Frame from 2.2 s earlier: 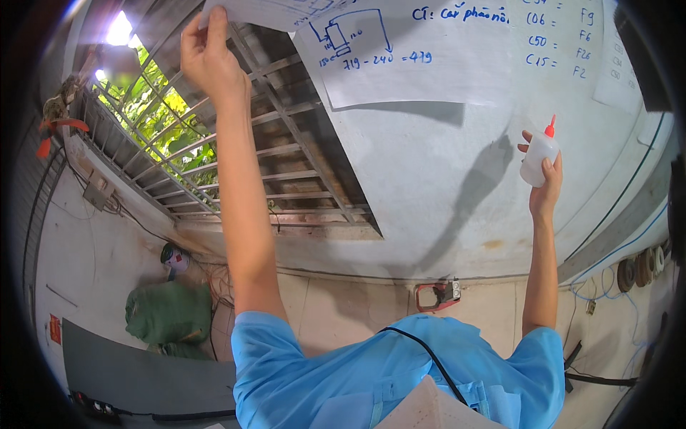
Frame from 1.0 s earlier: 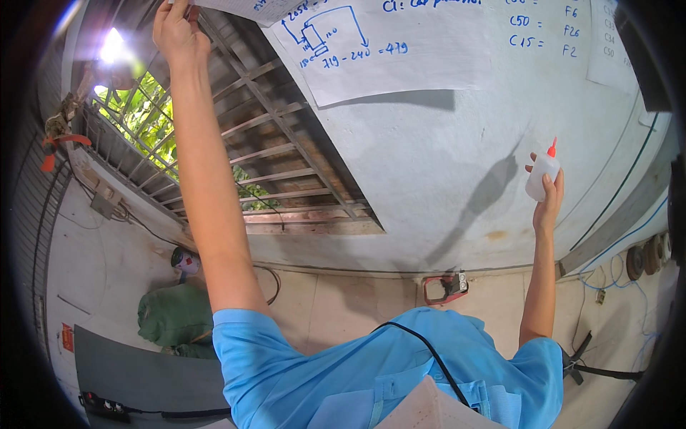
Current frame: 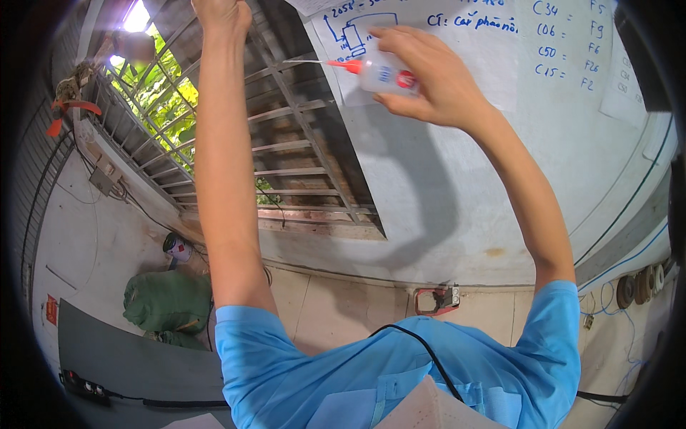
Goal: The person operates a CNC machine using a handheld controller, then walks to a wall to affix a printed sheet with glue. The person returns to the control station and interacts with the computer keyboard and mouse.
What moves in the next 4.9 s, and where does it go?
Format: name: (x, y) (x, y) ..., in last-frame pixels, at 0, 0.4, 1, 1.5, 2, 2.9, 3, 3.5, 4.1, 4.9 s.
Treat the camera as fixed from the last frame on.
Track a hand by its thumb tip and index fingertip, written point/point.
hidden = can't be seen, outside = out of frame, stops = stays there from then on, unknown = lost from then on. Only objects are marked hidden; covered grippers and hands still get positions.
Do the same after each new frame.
small glue bottle with red nozzle: (386, 73) (331, 60) stops
white sheet with handwritten blue measurement list: (309, 4) hidden hidden hidden (504, 9) (525, 22) (528, 23) hidden hidden hidden
right hand: (386, 94)/(384, 48) (336, 72)/(333, 40) (333, 75)/(332, 40) (334, 75)/(331, 39) (332, 80)/(321, 23) (333, 80)/(321, 26) (333, 80)/(321, 27) (335, 81)/(322, 25) (333, 76)/(327, 36) (333, 76)/(328, 38)

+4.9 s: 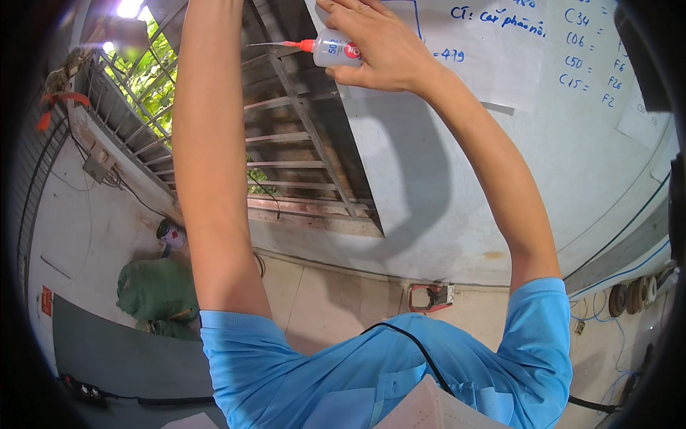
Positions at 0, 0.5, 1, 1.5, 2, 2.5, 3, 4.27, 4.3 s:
small glue bottle with red nozzle: (334, 49) (334, 50) (337, 50) (349, 205) (415, 279) (470, 298) (488, 315) (631, 80) (627, 64)
white sheet with handwritten blue measurement list: hidden hidden outside (435, 36) stops
right hand: (338, 66)/(335, 24) (338, 66)/(335, 26) (337, 69)/(333, 26) (357, 223)/(339, 175) (409, 296)/(414, 269) (468, 312)/(469, 285) (483, 322)/(486, 299) (633, 106)/(623, 59) (631, 84)/(618, 39)

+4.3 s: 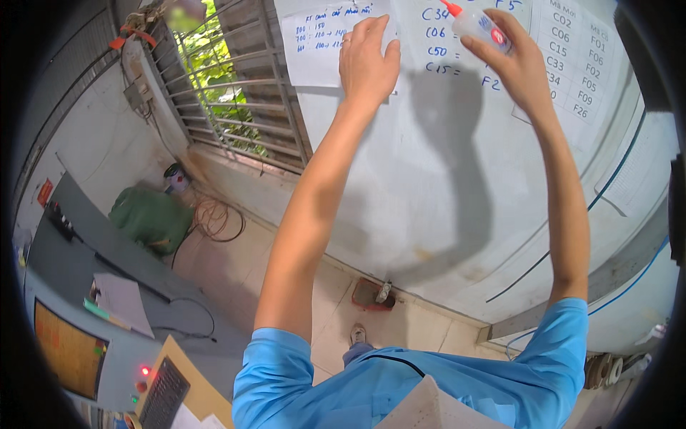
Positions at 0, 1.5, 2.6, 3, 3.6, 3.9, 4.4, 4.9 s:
small glue bottle with red nozzle: (480, 31) outside outside outside (513, 23) (503, 40) (503, 59) (484, 58)
left hand: (396, 44)/(385, 19) (417, 36)/(401, 7) (415, 36)/(400, 7) (414, 35)/(399, 6) (414, 34)/(405, 5) (414, 32)/(407, 5) (416, 26)/(403, 1) (422, 28)/(407, 2)
right hand: (466, 41)/(485, 16) (447, 1)/outside (460, 3)/outside (469, 6)/outside (499, 32)/(518, 13) (485, 50)/(510, 28) (485, 64)/(512, 43) (466, 60)/(493, 40)

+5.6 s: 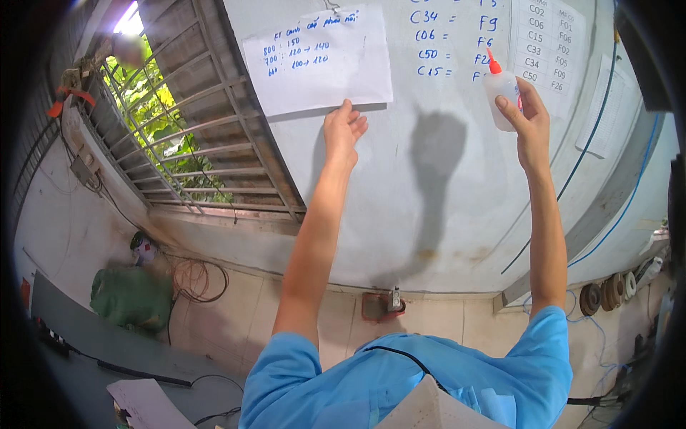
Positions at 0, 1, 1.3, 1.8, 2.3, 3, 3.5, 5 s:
small glue bottle with red nozzle: (504, 101) (491, 133) (490, 138) (484, 148) (481, 147) (473, 154) (470, 163) hidden
white sheet with handwritten blue measurement list: (319, 59) (311, 65) (313, 66) (299, 54) (252, 35) (306, 52) (295, 37) hidden
left hand: (345, 101)/(348, 108) (309, 118)/(320, 114) (306, 119)/(316, 115) (271, 74)/(276, 77) outside (273, 82)/(283, 90) (249, 64)/(257, 66) outside
right hand: (498, 97)/(504, 80) (489, 134)/(490, 116) (487, 138)/(488, 121) (481, 151)/(483, 131) (478, 150)/(481, 129) (470, 159)/(472, 137) (467, 169)/(470, 148) unknown

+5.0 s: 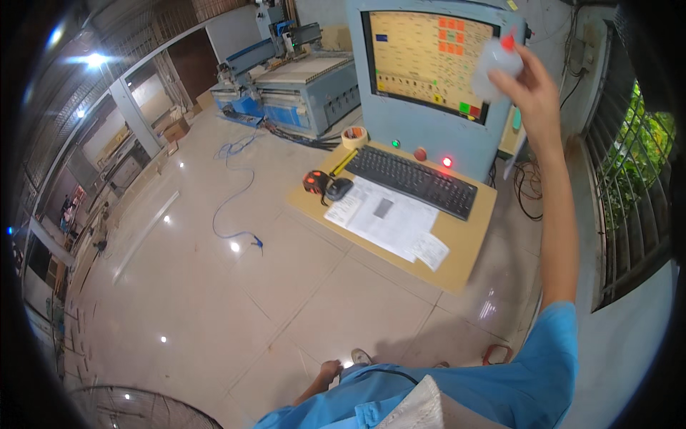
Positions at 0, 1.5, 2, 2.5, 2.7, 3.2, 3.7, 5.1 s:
left hand: (342, 363)/(342, 365) (275, 279)/(279, 283) (278, 298)/(283, 303) (262, 282)/(266, 286) (258, 283)/(261, 287) (255, 292)/(258, 295) (254, 292)/(258, 296) (265, 301)/(267, 304)

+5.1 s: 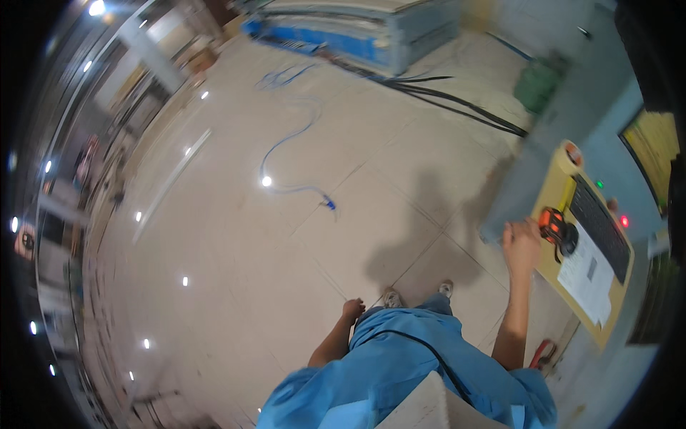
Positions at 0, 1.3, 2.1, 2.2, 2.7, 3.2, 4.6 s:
black computer mouse: (568, 239) (568, 239) (568, 239) (574, 228) (561, 221) (575, 225) (606, 311)
left hand: (363, 300)/(363, 302) (394, 288)/(395, 294) (437, 278)/(435, 278) (450, 271)/(449, 270) (515, 238)/(513, 224) (550, 248)/(552, 236) (547, 280)/(553, 271)
right hand: (510, 226)/(513, 226) (612, 319)/(622, 318) (567, 247)/(583, 229) (556, 235)/(572, 215) (554, 234)/(574, 216) (570, 237)/(587, 219) (601, 315)/(616, 311)

